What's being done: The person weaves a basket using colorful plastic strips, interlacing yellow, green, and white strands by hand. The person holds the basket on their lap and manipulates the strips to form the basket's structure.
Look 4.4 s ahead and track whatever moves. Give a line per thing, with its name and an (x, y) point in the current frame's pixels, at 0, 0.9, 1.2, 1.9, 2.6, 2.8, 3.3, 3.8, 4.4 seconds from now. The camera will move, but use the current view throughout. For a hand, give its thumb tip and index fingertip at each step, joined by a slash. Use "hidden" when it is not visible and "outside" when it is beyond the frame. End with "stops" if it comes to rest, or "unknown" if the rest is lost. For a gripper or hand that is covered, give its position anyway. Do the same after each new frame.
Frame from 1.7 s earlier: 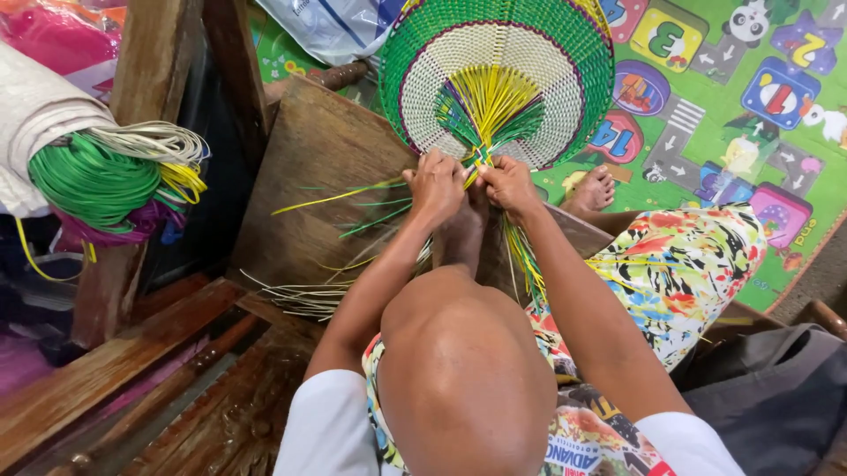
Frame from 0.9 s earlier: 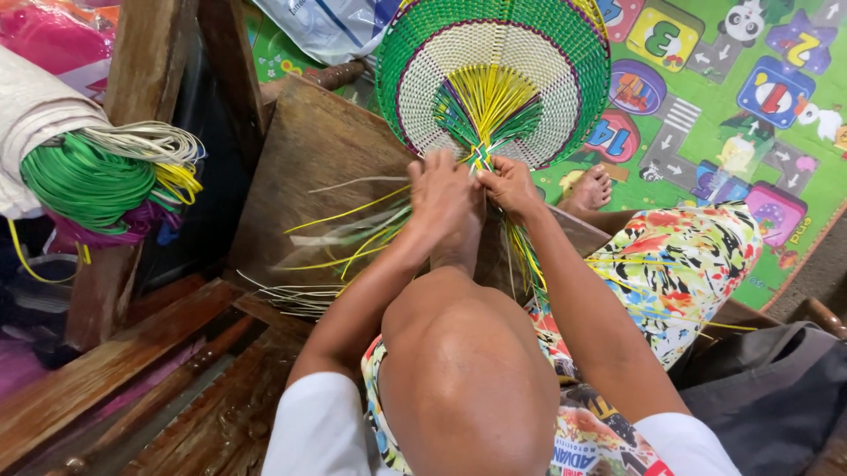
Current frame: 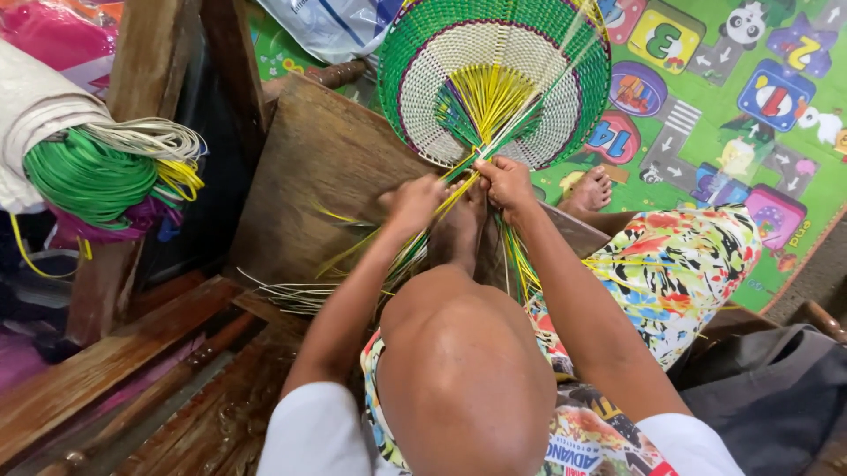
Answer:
left hand: (443, 184)/(440, 194) (470, 163)/(471, 159) (463, 165)/(458, 169) (476, 166)/(475, 181) (343, 204)/(340, 205) (405, 161)/(377, 132) (476, 157)/(468, 169) (477, 162)/(463, 180) (462, 177)/(468, 179)
right hand: (478, 161)/(484, 173) (476, 163)/(480, 171) (472, 163)/(477, 169) (471, 168)/(483, 175) (465, 166)/(472, 167) (468, 164)/(474, 166) (479, 181)/(485, 187) (573, 275)/(573, 216) (487, 186)/(481, 181)

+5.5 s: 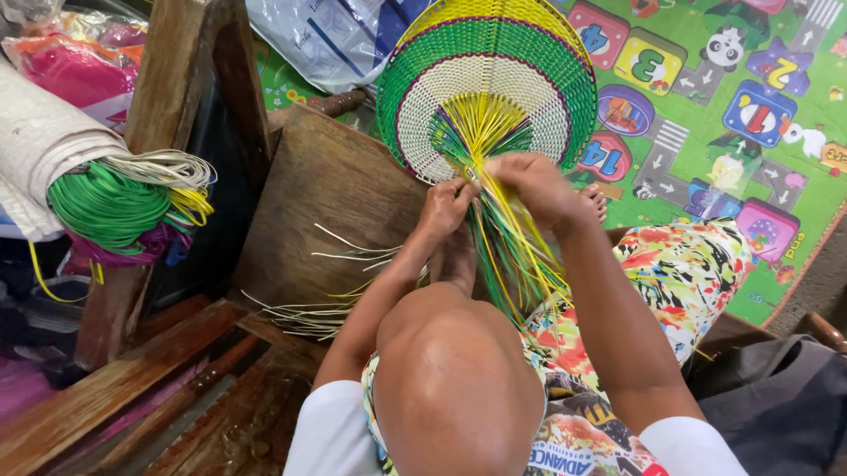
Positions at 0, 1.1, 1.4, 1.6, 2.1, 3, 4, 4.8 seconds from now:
left hand: (478, 185)/(476, 194) (480, 179)/(470, 198) (479, 191)/(475, 197) (473, 190)/(469, 190) (470, 197)/(469, 190) (474, 184)/(469, 195) (481, 183)/(476, 190) (372, 249)/(359, 220)
right hand: (490, 171)/(498, 182) (474, 184)/(496, 196) (447, 258)/(458, 262) (462, 206)/(468, 211) (455, 187)/(459, 177) (475, 192)/(488, 204) (484, 163)/(491, 172) (473, 182)/(470, 186)

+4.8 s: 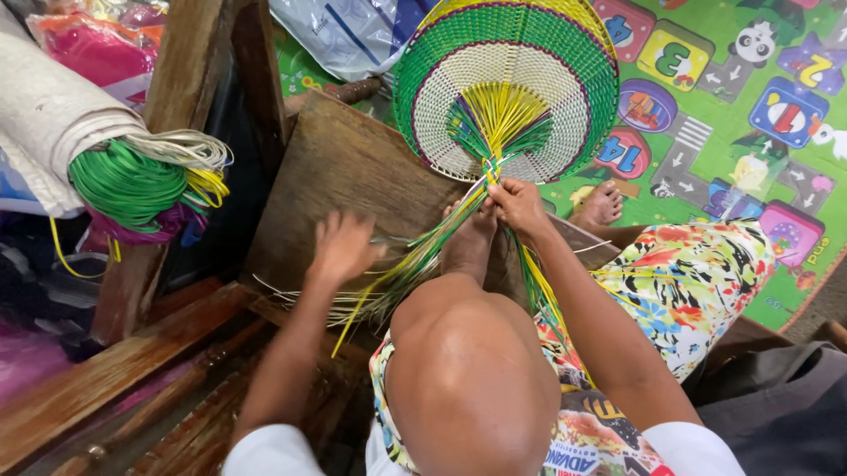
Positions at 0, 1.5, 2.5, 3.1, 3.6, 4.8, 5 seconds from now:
left hand: (385, 252)/(372, 222) (494, 189)/(488, 167) (492, 218)/(493, 230) (464, 187)/(470, 193) (440, 212)/(447, 194) (480, 195)/(484, 196) (480, 198)/(485, 201)
right hand: (490, 188)/(487, 191) (486, 188)/(495, 199) (474, 191)/(482, 201) (482, 190)/(487, 193) (476, 189)/(483, 193) (494, 216)/(488, 205) (487, 211)/(493, 203)

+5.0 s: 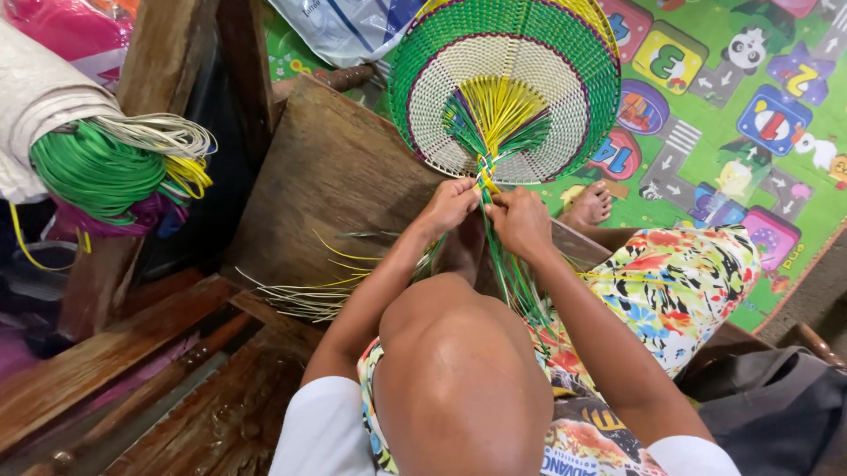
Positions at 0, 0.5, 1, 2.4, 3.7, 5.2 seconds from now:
left hand: (479, 194)/(485, 197) (481, 180)/(476, 202) (487, 186)/(484, 196) (477, 183)/(477, 181) (476, 176)/(482, 185) (479, 178)/(470, 191)
right hand: (486, 208)/(492, 200) (520, 143)/(504, 160) (485, 173)/(501, 178) (501, 235)/(490, 227) (466, 174)/(483, 186) (482, 179)/(480, 181)

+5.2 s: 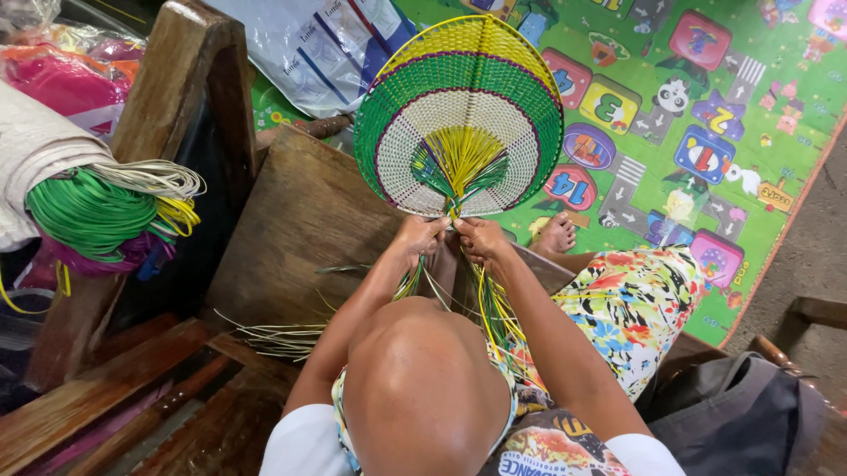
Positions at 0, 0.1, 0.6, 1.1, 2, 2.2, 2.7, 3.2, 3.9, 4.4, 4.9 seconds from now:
woven green, white and yellow fan with loose strips: (461, 123) (460, 123) (465, 116) (464, 116) (465, 111) (465, 110) (466, 111) (459, 101) (566, 19) (380, 5) outside
left hand: (451, 219)/(444, 232) (451, 219)/(443, 234) (455, 214)/(451, 226) (454, 214)/(448, 232) (451, 213)/(448, 219) (451, 211)/(448, 219) (451, 211)/(447, 224) (446, 207)/(444, 218) (474, 119)/(482, 140) (343, 33)/(402, 55) outside
right hand: (454, 220)/(452, 222) (454, 219)/(453, 221) (457, 218)/(455, 221) (457, 218)/(455, 219) (455, 212)/(456, 216) (456, 211)/(457, 215) (456, 211)/(457, 215) (451, 209)/(453, 215) (494, 123)/(488, 137) (478, 189)/(476, 205) (596, 271)/(608, 268)

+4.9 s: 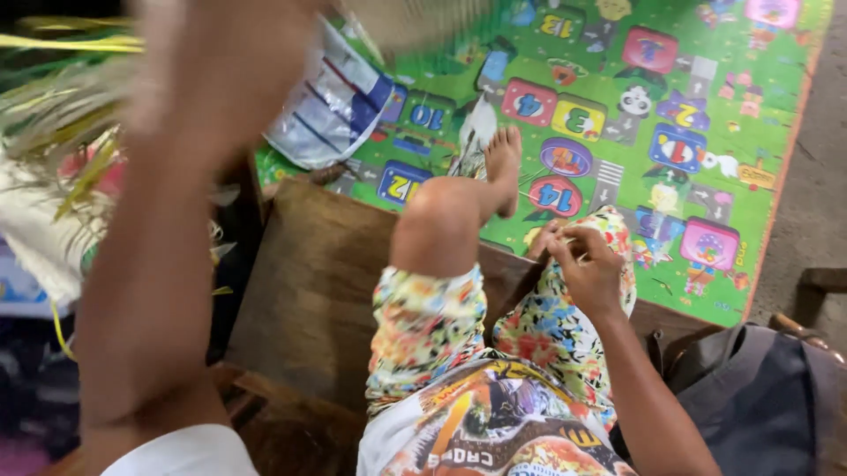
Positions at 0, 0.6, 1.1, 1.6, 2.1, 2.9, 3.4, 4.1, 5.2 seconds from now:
woven green, white and yellow fan with loose strips: (404, 16) (536, 321) (528, 318) (518, 319) (530, 300) (537, 301) (541, 301) (534, 299) (524, 292)
left hand: (311, 22)/(358, 9) (521, 307)/(492, 270) (524, 305)/(458, 271) (517, 296)/(466, 249) unknown
right hand: (553, 244)/(564, 240) (520, 347)/(492, 289) (521, 356)/(478, 301) (476, 303)/(465, 287) (489, 237)/(473, 237) (529, 188)/(513, 167) (532, 184)/(514, 165) (519, 182)/(501, 167) (559, 187)/(553, 184)

